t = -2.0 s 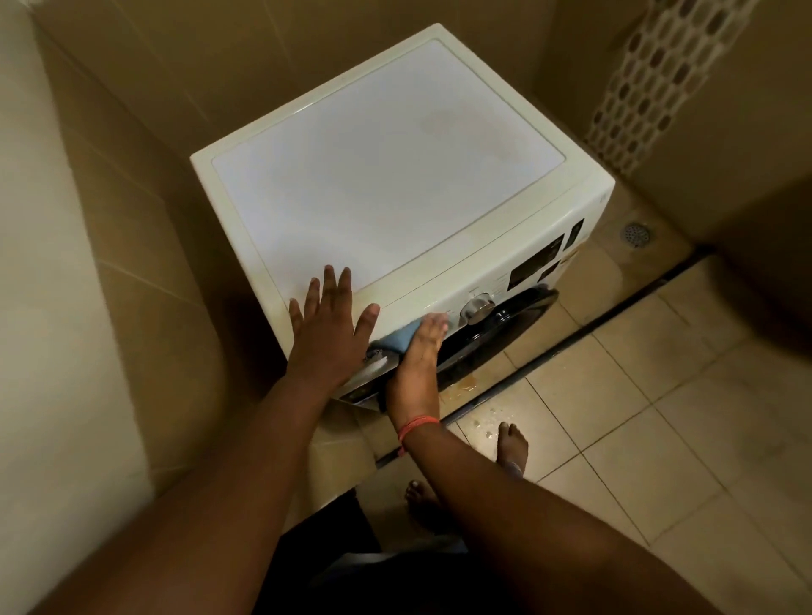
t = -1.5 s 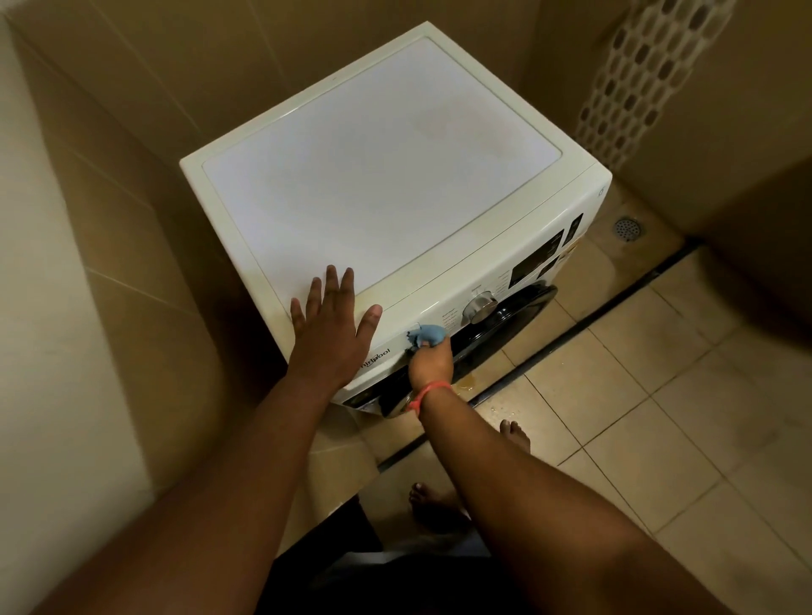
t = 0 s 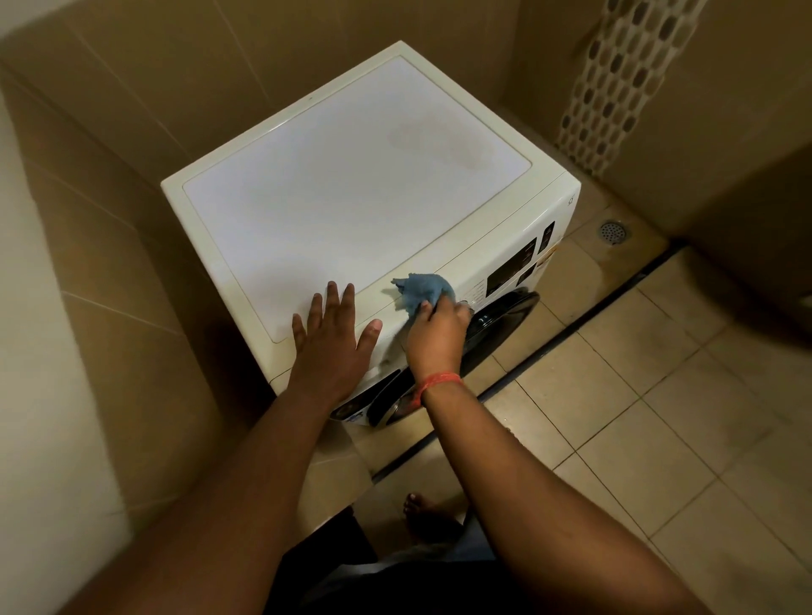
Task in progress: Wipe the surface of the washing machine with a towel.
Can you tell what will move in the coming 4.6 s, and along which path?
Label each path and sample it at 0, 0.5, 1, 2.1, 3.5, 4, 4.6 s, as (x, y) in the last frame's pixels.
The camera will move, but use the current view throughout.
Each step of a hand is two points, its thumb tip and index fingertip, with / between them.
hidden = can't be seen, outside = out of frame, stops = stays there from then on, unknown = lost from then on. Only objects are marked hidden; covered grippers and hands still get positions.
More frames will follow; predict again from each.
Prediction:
small blue towel: (424, 292) (456, 287) (478, 319) (458, 317) (502, 265) (510, 274) (504, 252)
left hand: (372, 321)/(346, 283) (380, 286)/(346, 250) (390, 287)/(352, 256) (359, 306)/(336, 273) (483, 211)/(452, 185) (475, 222)/(452, 189) (472, 236)/(453, 201)
right hand: (433, 297)/(434, 292) (467, 298)/(457, 286) (477, 336)/(469, 315) (460, 305)/(459, 306) (501, 262)/(492, 263) (510, 275)/(497, 276) (511, 250)/(496, 248)

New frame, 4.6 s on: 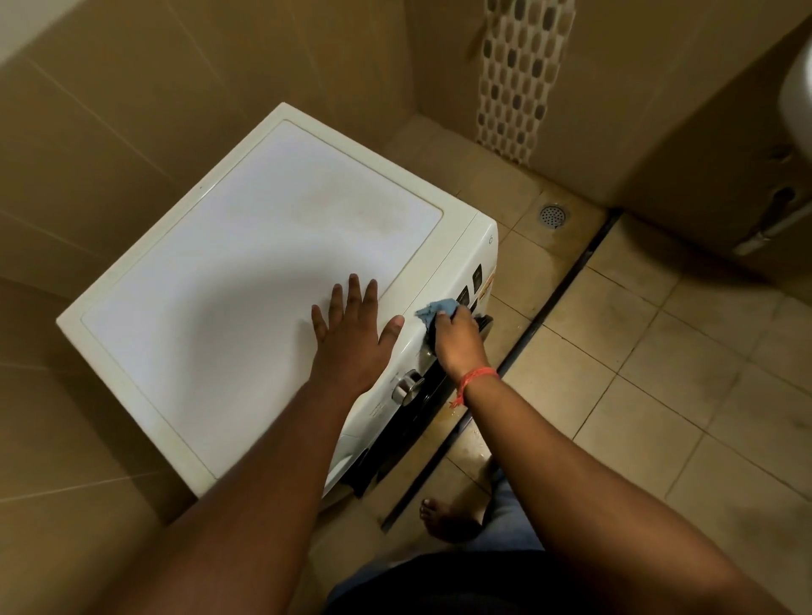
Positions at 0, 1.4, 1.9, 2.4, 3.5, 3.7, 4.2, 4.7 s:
small blue towel: (436, 313) (490, 243) (482, 223) (497, 252) (346, 423) (318, 459) (331, 471) (351, 441)
left hand: (396, 316)/(370, 279) (422, 252)/(384, 228) (420, 260)/(380, 239) (407, 266)/(368, 243) (309, 384)/(279, 352) (289, 406)/(258, 373) (213, 490)/(173, 467) (243, 466)/(207, 436)
right hand: (443, 311)/(429, 310) (497, 243)/(495, 243) (492, 217)/(483, 209) (502, 245)/(495, 241) (339, 448)/(334, 429) (296, 495)/(287, 469) (344, 510)/(319, 505) (354, 439)/(362, 427)

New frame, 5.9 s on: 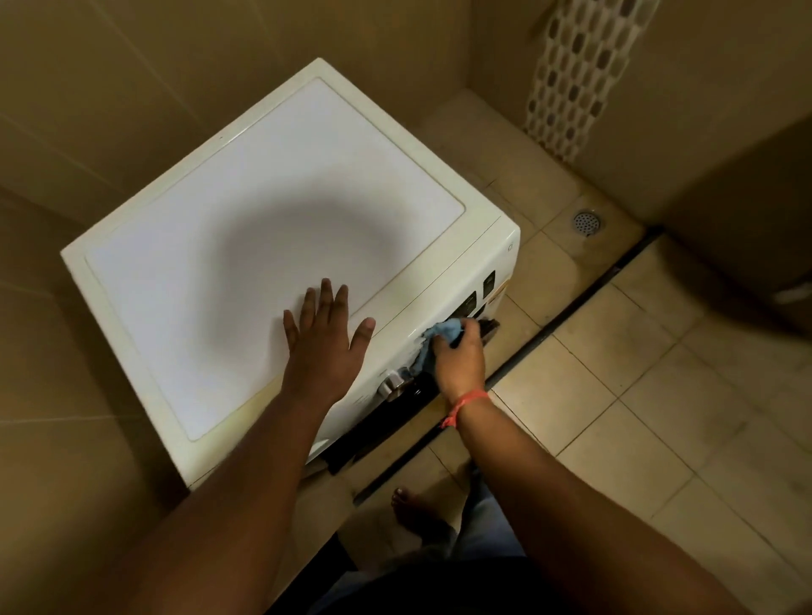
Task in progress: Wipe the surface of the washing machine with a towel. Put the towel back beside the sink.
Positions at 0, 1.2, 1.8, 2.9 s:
small blue towel: (439, 337) (544, 285) (781, 391) outside
left hand: (367, 320)/(340, 283) (478, 258)/(464, 241) (783, 338)/(772, 345) outside
right hand: (443, 333)/(446, 325) (586, 269)/(553, 260) outside outside

